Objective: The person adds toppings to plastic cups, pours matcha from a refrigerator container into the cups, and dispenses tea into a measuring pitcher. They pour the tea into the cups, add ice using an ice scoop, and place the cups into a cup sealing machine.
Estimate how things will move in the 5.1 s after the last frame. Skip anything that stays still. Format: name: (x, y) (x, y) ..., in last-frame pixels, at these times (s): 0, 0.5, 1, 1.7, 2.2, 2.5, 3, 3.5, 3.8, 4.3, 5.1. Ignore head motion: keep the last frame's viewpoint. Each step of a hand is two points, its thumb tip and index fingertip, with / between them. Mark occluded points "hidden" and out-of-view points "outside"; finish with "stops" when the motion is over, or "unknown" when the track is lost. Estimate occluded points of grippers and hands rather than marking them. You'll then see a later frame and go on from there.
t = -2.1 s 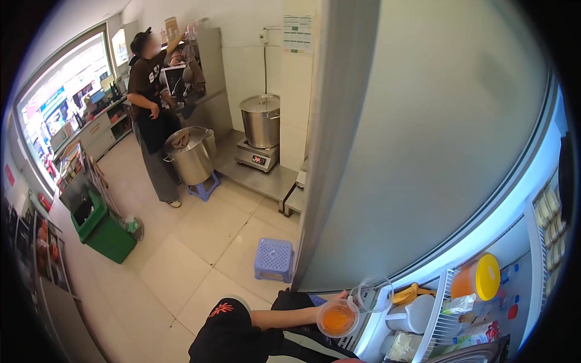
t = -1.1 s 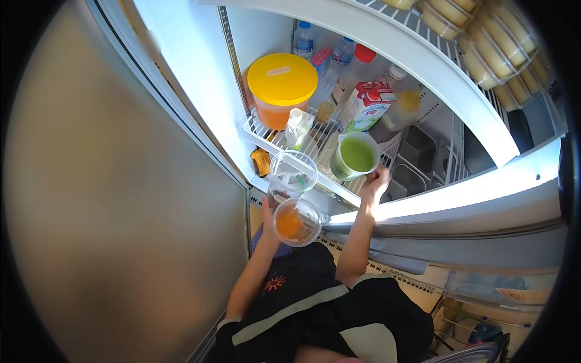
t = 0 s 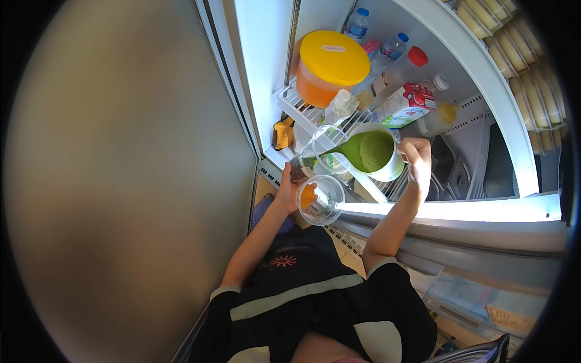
clear plastic cup with orange topping: (320, 200) (318, 197) (320, 166) (319, 156) (323, 186) (329, 201) (330, 190) (248, 252) (235, 254) (259, 273) (356, 266)
tall clear plastic cup with dark topping: (320, 153) (320, 151) (297, 131) (293, 124) (314, 143) (326, 157) (331, 138) (240, 206) (232, 209) (272, 238) (380, 236)
plastic matcha jug: (373, 152) (375, 150) (368, 156) (373, 154) (385, 155) (379, 162) (386, 152) stops
glass fridge door with orange notice: (477, 295) (477, 295) (477, 295) (477, 295) (477, 295) (477, 295) (477, 295) (477, 295) (477, 295) (464, 291) (431, 355)
left hand: (284, 161)/(313, 170) (285, 161)/(315, 172) (271, 154)/(302, 153) (272, 152)/(299, 143) (283, 159)/(313, 163) (295, 164)/(322, 169) (301, 151)/(335, 160) (241, 217)/(272, 214) (234, 221)/(266, 217) (259, 263)/(296, 255) (378, 249)/(400, 248)
right hand: (402, 145)/(402, 157) (408, 146)/(406, 157) (402, 151)/(399, 161) (402, 151)/(398, 161) (421, 153)/(416, 158) (409, 155)/(409, 167) (415, 161)/(411, 170) (397, 171)/(395, 168) (380, 267)/(395, 275) (347, 300)/(363, 302) (522, 277)/(526, 278)

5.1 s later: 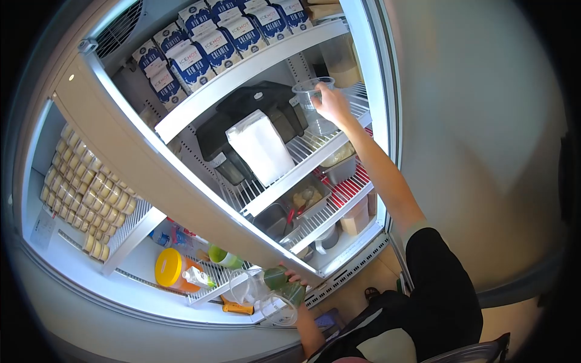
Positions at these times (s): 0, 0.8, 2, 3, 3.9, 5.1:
clear plastic cup with orange topping: (283, 304) (318, 334) hidden hidden hidden hidden
tall clear plastic cup with dark topping: (257, 284) (302, 296) hidden hidden hidden hidden
empty clear plastic cup: (316, 105) (372, 342) hidden hidden hidden hidden
left hand: (272, 285)/(281, 264) (315, 309)/(338, 293) unknown
right hand: (313, 94)/(315, 84) (404, 336)/(404, 331) unknown

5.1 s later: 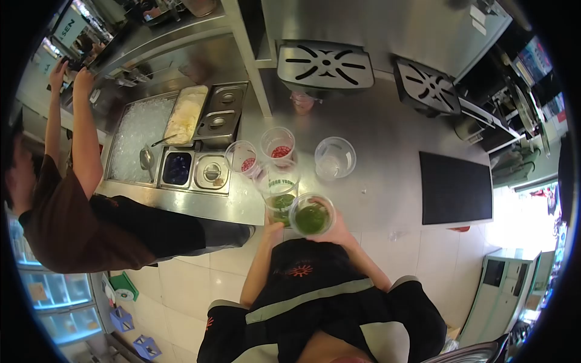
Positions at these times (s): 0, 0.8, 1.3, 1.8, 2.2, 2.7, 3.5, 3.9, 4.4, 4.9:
clear plastic cup with orange topping: (312, 217) (334, 195) stops
left hand: (282, 224)/(278, 196) (236, 275)/(235, 271) (164, 344)/(167, 344) outside outside outside unknown
right hand: (307, 237)/(314, 199) (263, 259)/(262, 257) (178, 294)/(175, 291) (137, 353)/(136, 354) outside outside unknown

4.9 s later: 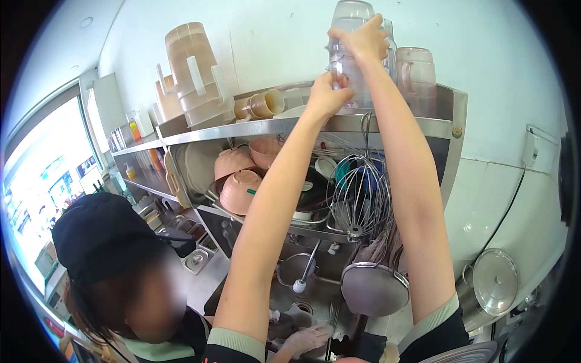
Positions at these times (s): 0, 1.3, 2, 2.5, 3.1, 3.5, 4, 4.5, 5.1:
small clear measuring pitcher: (352, 23) outside hidden hidden hidden hidden hidden hidden hidden
clear measuring pitcher with sticker: (351, 45) outside hidden hidden hidden hidden hidden hidden hidden
large clear measuring pitcher: (352, 89) (194, 32) hidden hidden hidden hidden hidden hidden hidden
clear measuring pitcher with red markings: (352, 68) (180, 13) hidden hidden hidden hidden hidden hidden hidden
left hand: (351, 93)/(343, 85) (169, 29)/(162, 33) unknown
right hand: (331, 33)/(381, 21) (286, 0)/outside unknown

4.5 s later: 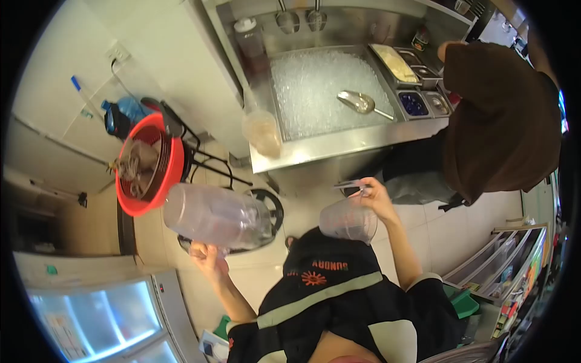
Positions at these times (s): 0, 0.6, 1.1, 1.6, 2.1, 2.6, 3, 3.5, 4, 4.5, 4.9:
small clear measuring pitcher: (349, 219) (293, 39) (284, 36) (283, 36) (283, 36) (283, 36) (283, 36) (283, 36) (283, 36) (283, 36) hidden
clear measuring pitcher with sticker: (198, 211) (207, 59) (202, 36) (206, 53) (231, 75) (272, 56) (301, 39) (324, 16) (321, 21) (326, 15) hidden
large clear measuring pitcher: (245, 224) (246, 120) (245, 93) (254, 132) (268, 148) (279, 141) (291, 122) (297, 99) (300, 104) (305, 166) (380, 268)
clear measuring pitcher with red markings: (223, 218) (225, 122) (229, 92) (252, 117) (267, 131) (288, 127) (298, 108) (298, 90) (299, 93) (312, 144) (395, 279)
left hand: (213, 249)/(205, 254) (214, 138)/(196, 140) (215, 104)/(211, 119) (233, 125)/(221, 131) (251, 147)/(237, 148) (272, 142)/(269, 134) (279, 126)/(272, 121) (286, 106)/(276, 105) (287, 112)/(277, 111) (286, 153)/(276, 151) (390, 256)/(392, 247)
right hand: (356, 202)/(358, 184) (293, 28)/(291, 20) (286, 31)/(289, 24) (254, 73)/(218, 65) (279, 85)/(246, 82) (323, 84)/(278, 70) (337, 70)/(287, 61) (319, 26)/(338, 25) (318, 33)/(330, 30) (306, 109)/(298, 118) (392, 263)/(376, 237)

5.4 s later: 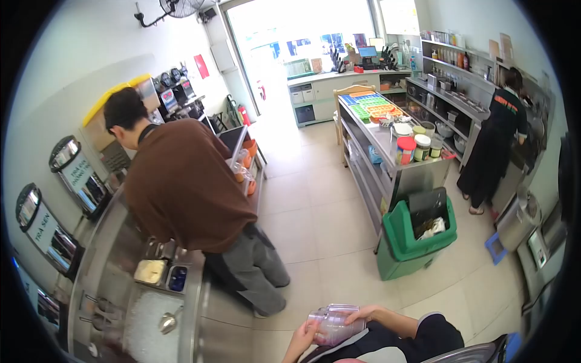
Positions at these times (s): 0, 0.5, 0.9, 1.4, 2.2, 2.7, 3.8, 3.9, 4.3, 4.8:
large clear measuring pitcher: (329, 327) (352, 236) (294, 151) (241, 137) (172, 139) (150, 151) (150, 157) stops
clear measuring pitcher with red markings: (345, 321) (362, 230) (340, 176) (277, 132) (181, 126) (165, 135) (158, 122) stops
left hand: (314, 319)/(316, 320) (343, 220)/(346, 230) (302, 149)/(300, 153) (249, 133)/(246, 135) (180, 133)/(179, 132) (154, 145)/(153, 144) (207, 119)/(208, 121) (209, 118)/(210, 120) (205, 169)/(200, 171) (207, 177)/(197, 186)
right hand: (343, 322)/(330, 314) (370, 235)/(353, 228) (348, 178)/(338, 171) (281, 126)/(273, 126) (184, 127)/(184, 120) (170, 132)/(165, 128) (161, 114)/(162, 115) stops

